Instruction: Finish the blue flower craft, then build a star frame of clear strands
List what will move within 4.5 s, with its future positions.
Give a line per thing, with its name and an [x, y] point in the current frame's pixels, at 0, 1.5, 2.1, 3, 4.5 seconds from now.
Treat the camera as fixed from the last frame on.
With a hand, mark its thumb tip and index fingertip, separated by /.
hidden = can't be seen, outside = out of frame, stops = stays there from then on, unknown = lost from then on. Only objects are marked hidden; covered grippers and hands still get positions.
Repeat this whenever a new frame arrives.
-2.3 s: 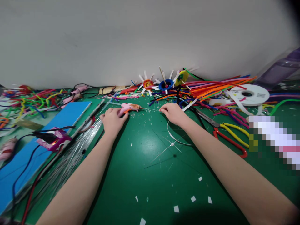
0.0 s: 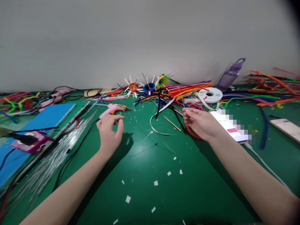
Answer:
clear plastic strand: [181, 99] [152, 143] stops
left hand: [122, 120]/[124, 120] [154, 151]/[155, 154] [154, 151]/[156, 154] [155, 152]/[156, 158] [155, 151]/[156, 158]
right hand: [184, 111]/[183, 110] [153, 158]/[152, 159] [152, 161]/[151, 165] stops

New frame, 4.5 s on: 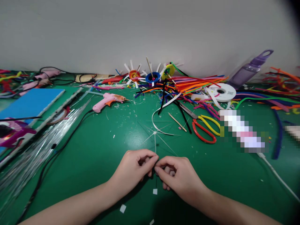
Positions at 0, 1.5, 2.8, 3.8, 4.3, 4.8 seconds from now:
left hand: [158, 158]/[159, 165] [158, 157]/[159, 163] [145, 146]/[150, 138] [145, 146]/[150, 140] [146, 147]/[149, 139] [141, 143]/[146, 139]
right hand: [155, 169]/[154, 175] [156, 170]/[154, 174] [157, 167]/[157, 171] [158, 168]/[158, 172] [157, 170]/[160, 168] [164, 165]/[170, 172]

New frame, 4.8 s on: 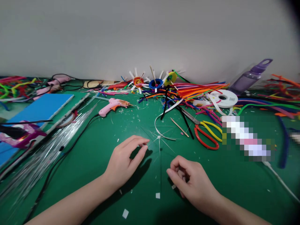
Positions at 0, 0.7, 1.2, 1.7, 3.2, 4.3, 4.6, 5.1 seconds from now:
clear plastic strand: hidden hidden hidden hidden [161, 101] [159, 129] stops
left hand: [145, 147]/[150, 143] [133, 127]/[136, 128] [134, 119]/[136, 121] [134, 118]/[136, 120] stops
right hand: [167, 170]/[173, 177] [198, 131]/[197, 131] [195, 123]/[192, 122] [191, 130]/[189, 131] [164, 111]/[163, 111] [163, 125]/[160, 127] stops

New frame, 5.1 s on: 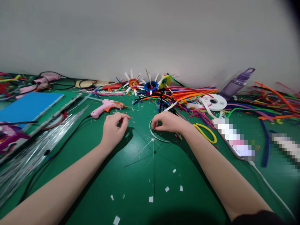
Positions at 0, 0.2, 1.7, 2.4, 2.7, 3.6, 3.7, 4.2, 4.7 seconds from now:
clear plastic strand: [153, 131] [153, 131] [153, 125] [189, 68] [187, 104] hidden hidden hidden hidden
right hand: [157, 128]/[153, 131] [157, 128]/[153, 131] [154, 119]/[155, 116] [185, 88]/[183, 85] [192, 108]/[189, 110] [188, 131]/[184, 129] [188, 133]/[183, 131] [188, 131]/[183, 131] [186, 130]/[182, 130]

